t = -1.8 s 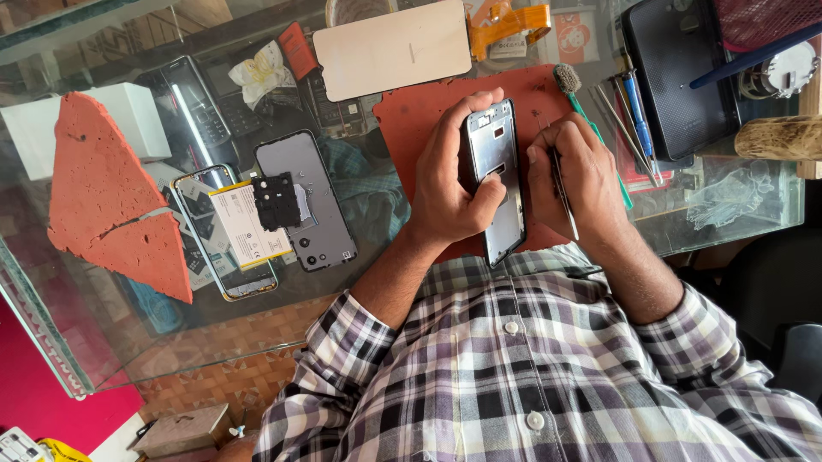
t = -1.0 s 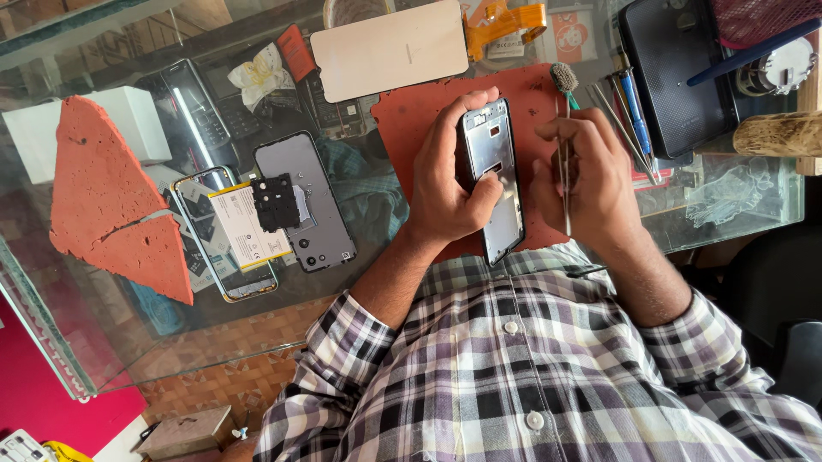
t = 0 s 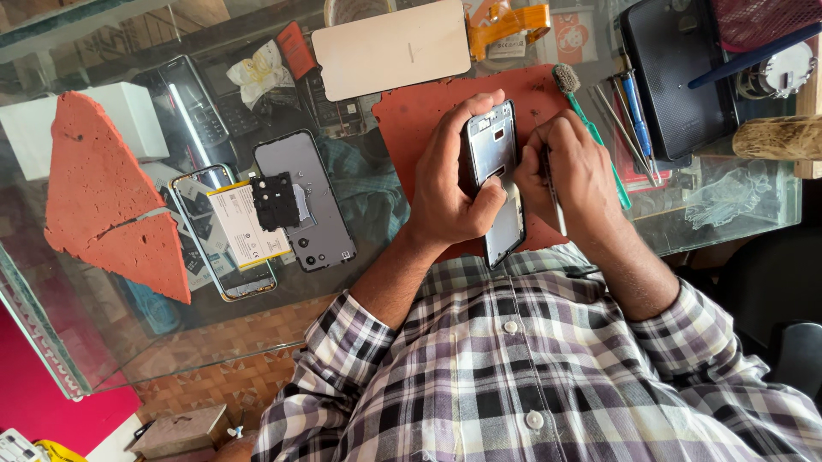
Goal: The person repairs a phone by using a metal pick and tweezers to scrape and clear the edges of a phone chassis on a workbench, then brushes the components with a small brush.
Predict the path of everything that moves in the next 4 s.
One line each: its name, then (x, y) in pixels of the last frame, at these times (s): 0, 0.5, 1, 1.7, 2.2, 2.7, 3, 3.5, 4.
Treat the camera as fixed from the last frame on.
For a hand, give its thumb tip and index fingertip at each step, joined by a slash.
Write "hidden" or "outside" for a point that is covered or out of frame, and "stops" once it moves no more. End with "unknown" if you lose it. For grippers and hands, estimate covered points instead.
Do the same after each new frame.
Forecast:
metal tweezers: (555, 190) (550, 193) (545, 192) (565, 191) (558, 200) (555, 202) (552, 204) (548, 202) (539, 204)
left hand: (485, 179)/(483, 99) (485, 179)/(483, 102) (484, 178)/(487, 100) (481, 168)/(476, 96) (482, 170)/(477, 98) (485, 166)/(475, 95) stops
right hand: (528, 159)/(539, 145) (520, 147)/(534, 144) (526, 149)/(539, 143) (543, 178)/(557, 135) (541, 182)/(547, 176) (533, 181)/(543, 175) (535, 182)/(543, 179) (530, 178)/(539, 173) (525, 181)/(530, 174)

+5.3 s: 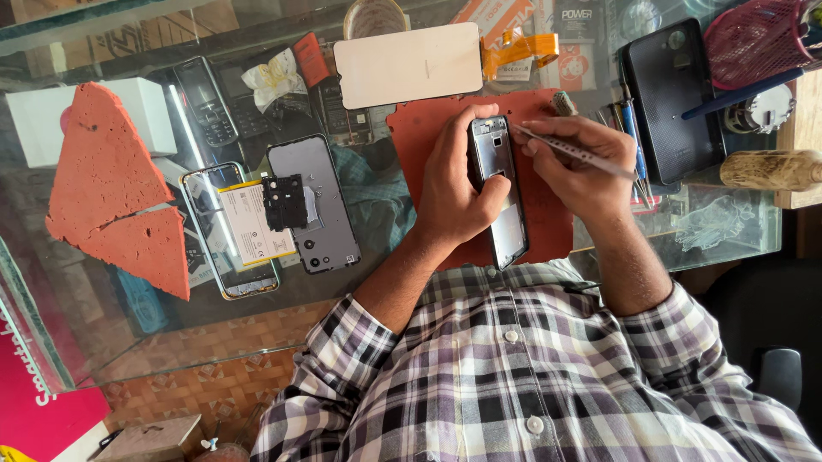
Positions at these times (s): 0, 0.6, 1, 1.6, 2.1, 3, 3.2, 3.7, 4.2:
metal tweezers: (575, 151) (598, 103) (591, 103) (579, 126) (573, 149) (574, 185) (574, 197) (584, 230) (591, 262)
right hand: (535, 146)/(534, 127) (542, 117)/(569, 100) (537, 115)/(563, 99) (532, 126)/(553, 118) (533, 146)/(552, 135) (538, 180)/(554, 171) (540, 193)/(553, 185) (545, 224)/(558, 217) (551, 263)/(566, 250)

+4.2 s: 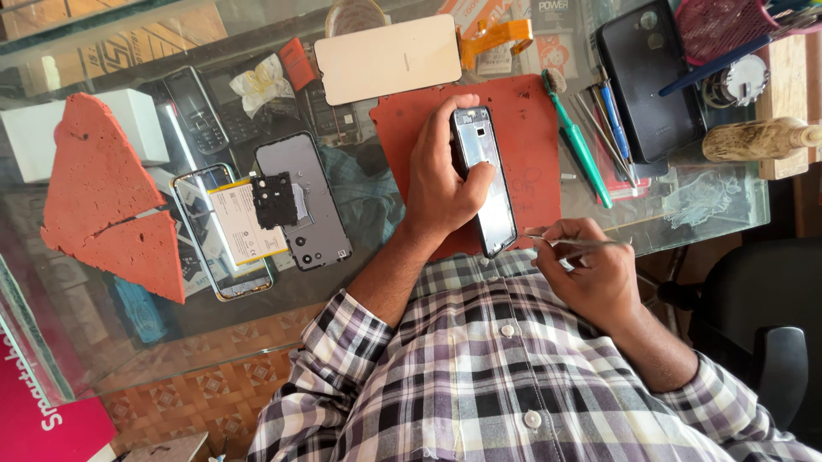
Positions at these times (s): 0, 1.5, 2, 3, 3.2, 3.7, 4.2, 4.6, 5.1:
silver phone chassis with black rim: (484, 182) (488, 189) (486, 167) (484, 151) stops
metal tweezers: (579, 243) (545, 111) (542, 105) (551, 134) (557, 157) (569, 209) (551, 108) (538, 53) (541, 135)
left hand: (476, 162)/(466, 100) (474, 162)/(470, 104) (474, 137)/(469, 78) (478, 123)/(469, 61) stops
right hand: (540, 246)/(554, 232) (511, 120)/(517, 108) (505, 110)/(514, 104) (515, 141)/(517, 136) (521, 164)/(524, 153) (532, 215)/(533, 211) (514, 117)/(525, 105) (505, 66)/(515, 57) (519, 144)/(525, 128)

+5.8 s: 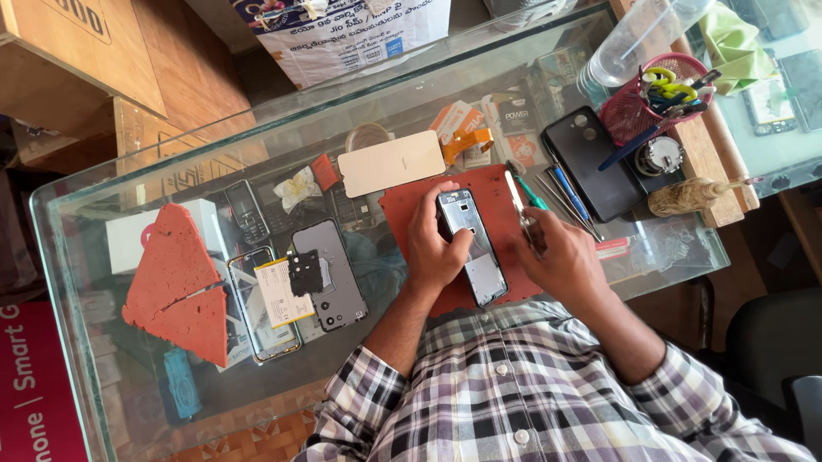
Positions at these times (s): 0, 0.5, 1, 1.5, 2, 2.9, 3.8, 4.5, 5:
metal tweezers: (520, 209) (507, 220) stops
right hand: (516, 240)/(525, 212) (525, 269)/(521, 243) (615, 340)/(622, 349) (594, 243)/(618, 227) (573, 237)/(601, 215) (601, 251)/(626, 241) (562, 263)/(613, 236) (599, 246)/(613, 217) (578, 230)/(602, 209)

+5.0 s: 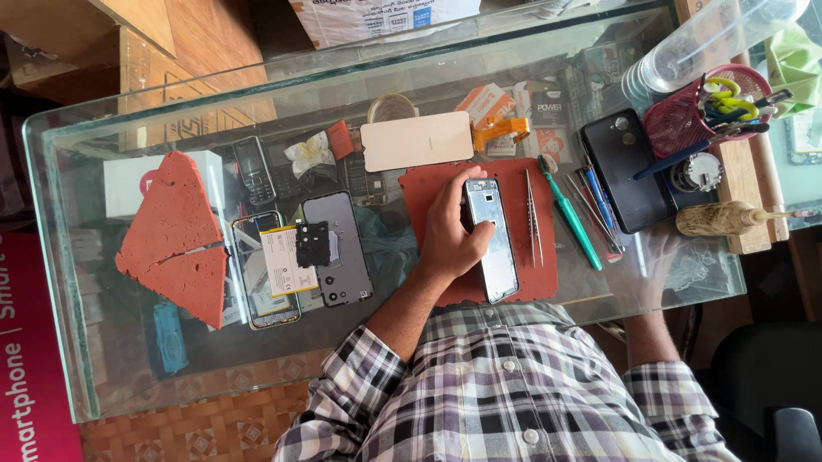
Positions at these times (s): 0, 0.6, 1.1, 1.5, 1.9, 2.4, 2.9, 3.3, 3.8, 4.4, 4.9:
metal tweezers: (533, 218) (533, 218) (533, 218) (533, 218) (548, 178) (545, 214) (534, 221) (543, 222) (539, 224) stops
right hand: (594, 235)/(623, 217) (589, 235)/(624, 205) (575, 310)/(593, 265) (566, 251)/(582, 251) (545, 197)/(557, 196) (522, 206)/(530, 190) (514, 205)/(521, 182) (520, 202)/(524, 198) (512, 206)/(516, 198) stops

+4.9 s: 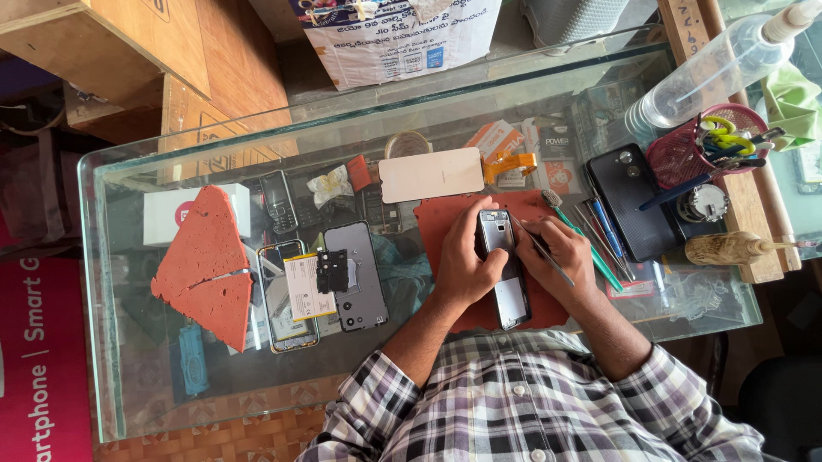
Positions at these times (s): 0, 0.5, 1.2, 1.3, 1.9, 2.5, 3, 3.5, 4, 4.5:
metal tweezers: (546, 254) (545, 255) (552, 275) (550, 276) (557, 231) (547, 233) (541, 244) (550, 268) (567, 313) (585, 355)
right hand: (520, 235)/(524, 228) (519, 234)/(524, 227) (527, 254)/(531, 250) (527, 253)/(530, 250) (523, 220)/(515, 209) (518, 224)/(518, 211) (514, 232)/(513, 221) (525, 258)/(519, 245) (537, 299)/(533, 289) (550, 338)/(544, 326)

